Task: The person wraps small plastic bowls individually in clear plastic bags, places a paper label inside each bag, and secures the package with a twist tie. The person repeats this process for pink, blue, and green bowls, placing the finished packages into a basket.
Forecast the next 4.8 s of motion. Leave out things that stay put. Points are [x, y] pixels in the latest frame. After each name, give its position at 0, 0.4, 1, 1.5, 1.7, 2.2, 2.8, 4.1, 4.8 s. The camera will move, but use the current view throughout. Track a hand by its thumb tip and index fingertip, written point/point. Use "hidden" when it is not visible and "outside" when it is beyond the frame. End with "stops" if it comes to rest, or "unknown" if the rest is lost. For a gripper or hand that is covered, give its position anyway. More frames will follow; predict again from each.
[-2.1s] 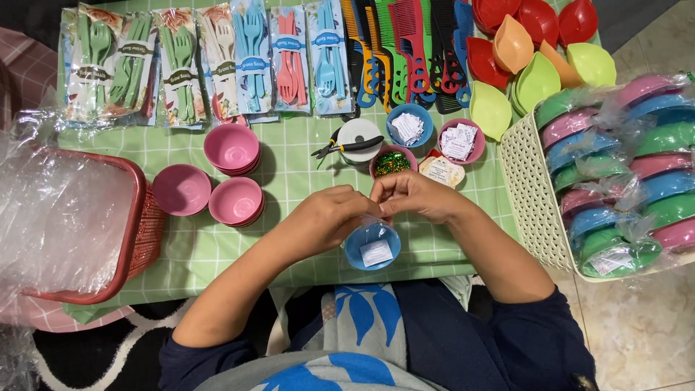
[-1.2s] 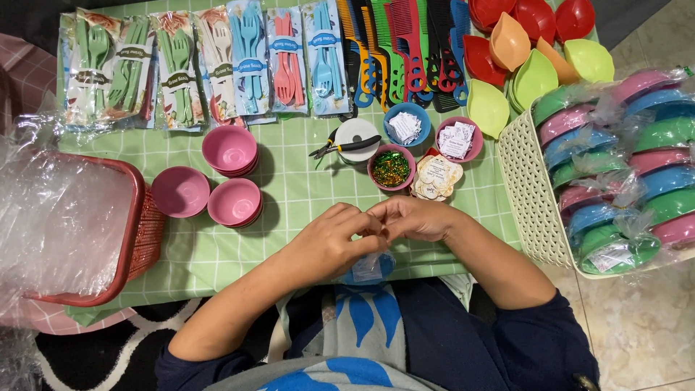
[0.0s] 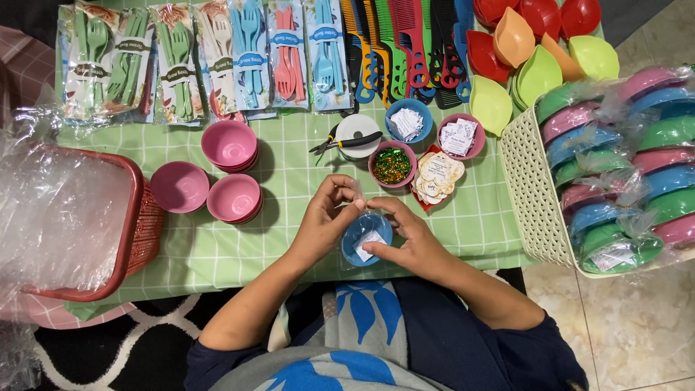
blue bowl wrapped in clear plastic: [366, 239] [372, 232] [380, 219] [384, 216] [385, 221] [389, 221] [393, 234] [635, 101] [628, 104]
left hand: [360, 203]/[357, 188] [368, 209]/[361, 194] [362, 195]/[373, 192] [359, 189]/[372, 185] [378, 205]/[383, 188] [385, 207]/[384, 176] [388, 209]/[391, 197] [290, 198]/[300, 191] [293, 205]/[303, 200]
right hand: [366, 247]/[368, 203] [377, 231]/[371, 205] [394, 219]/[382, 202] [396, 219]/[387, 193] [391, 222]/[389, 191] [395, 221]/[395, 190] [394, 225]/[392, 202] [641, 101]/[686, 91] [629, 94]/[669, 88]

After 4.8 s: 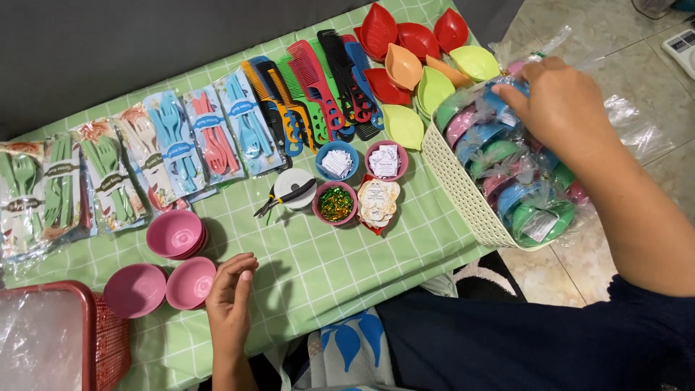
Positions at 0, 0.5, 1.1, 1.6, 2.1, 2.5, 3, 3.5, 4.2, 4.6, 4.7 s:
small blue plastic bowl: [337, 162] [337, 162] [337, 162] [331, 160] [328, 149] [319, 144] [301, 174] [273, 217] [373, 139] stops
small pink plastic bowl: [191, 282] [191, 282] [191, 282] [186, 279] [187, 280] [183, 281] [263, 242] [292, 229] [344, 150] [337, 160] [337, 160]
bunch of white paper labels: [337, 163] [337, 163] [337, 163] [333, 162] [332, 148] [326, 141] [309, 169] [293, 234] [324, 183] [336, 162] [336, 162]
single white paper label: hidden hidden hidden hidden hidden hidden [301, 185] [349, 278] [349, 278] [349, 278] [357, 274]
left hand: [247, 272]/[256, 263] [245, 280]/[255, 269] [204, 292]/[154, 267] [225, 298]/[164, 267] [217, 291]/[157, 270] [217, 295]/[151, 273] [284, 268]/[240, 217] [313, 245]/[252, 188] [353, 176]/[330, 134] [357, 259]/[350, 240] [352, 277]/[347, 257]

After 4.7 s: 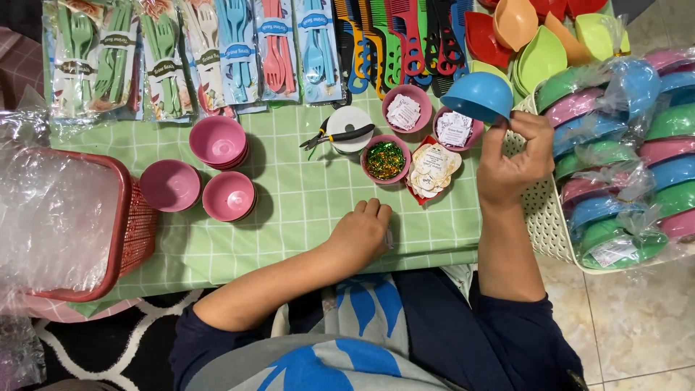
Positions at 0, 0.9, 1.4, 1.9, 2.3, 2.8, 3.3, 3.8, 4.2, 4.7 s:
small blue plastic bowl: [479, 97] [429, 135] [346, 219] [365, 219] [335, 214] [269, 188] [254, 190] [254, 190] hidden hidden
small pink plastic bowl: [229, 195] [229, 195] [229, 195] [229, 195] [229, 195] [229, 195] [230, 195] [281, 165] [284, 145] [279, 145]
clear plastic bag: hidden hidden hidden hidden hidden hidden [17, 247] [2, 261] [19, 244] [158, 209]
left hand: [380, 239]/[383, 219] [301, 160]/[294, 128] [57, 219]/[11, 223] [49, 231]/[32, 235] [33, 238]/[32, 241] [16, 263]/[10, 249] [15, 249]/[16, 252] [1, 259]/outside [62, 227]/outside [166, 201]/[121, 193]
right hand: [509, 117]/[510, 126] [466, 136]/[470, 135] [370, 204]/[365, 191] [377, 209]/[371, 197] [357, 204]/[352, 196] [305, 182]/[300, 169] [264, 191]/[259, 201] [298, 185]/[305, 190] [305, 167]/[286, 161] [277, 198]/[277, 188]

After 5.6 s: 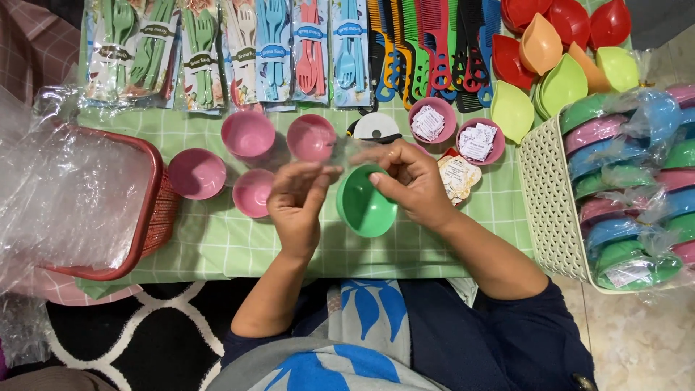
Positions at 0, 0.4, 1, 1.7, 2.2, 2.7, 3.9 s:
small green plastic bowl: [367, 200] [396, 184] [392, 191] [390, 193] [391, 192] [396, 187] [441, 164]
clear plastic bag: [326, 168] [265, 201] hidden hidden hidden hidden hidden
clear plastic bag: hidden hidden hidden hidden [9, 163] outside [379, 186]
left hand: [327, 176]/[319, 166] [257, 187]/[257, 180] [79, 227]/[77, 223] [71, 185]/[60, 187] [49, 188]/[34, 194] outside [375, 172]/[381, 171]
right hand: [370, 172]/[382, 172] [400, 162]/[408, 158] [397, 172]/[404, 169] [394, 174]/[400, 171] [396, 173]/[402, 170] [400, 167]/[404, 161] [456, 139]/[442, 130]

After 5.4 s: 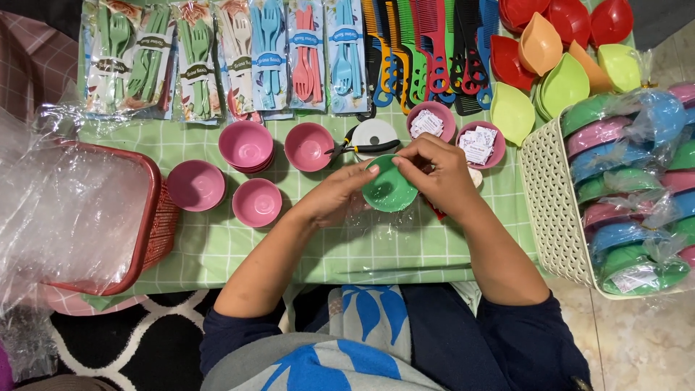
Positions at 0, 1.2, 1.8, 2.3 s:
cream printed paper tag: hidden [449, 177] [454, 175] [388, 155]
right hand: [395, 156]/[397, 157] [461, 189]/[451, 163] [459, 179]/[458, 166] [404, 157]/[399, 152]

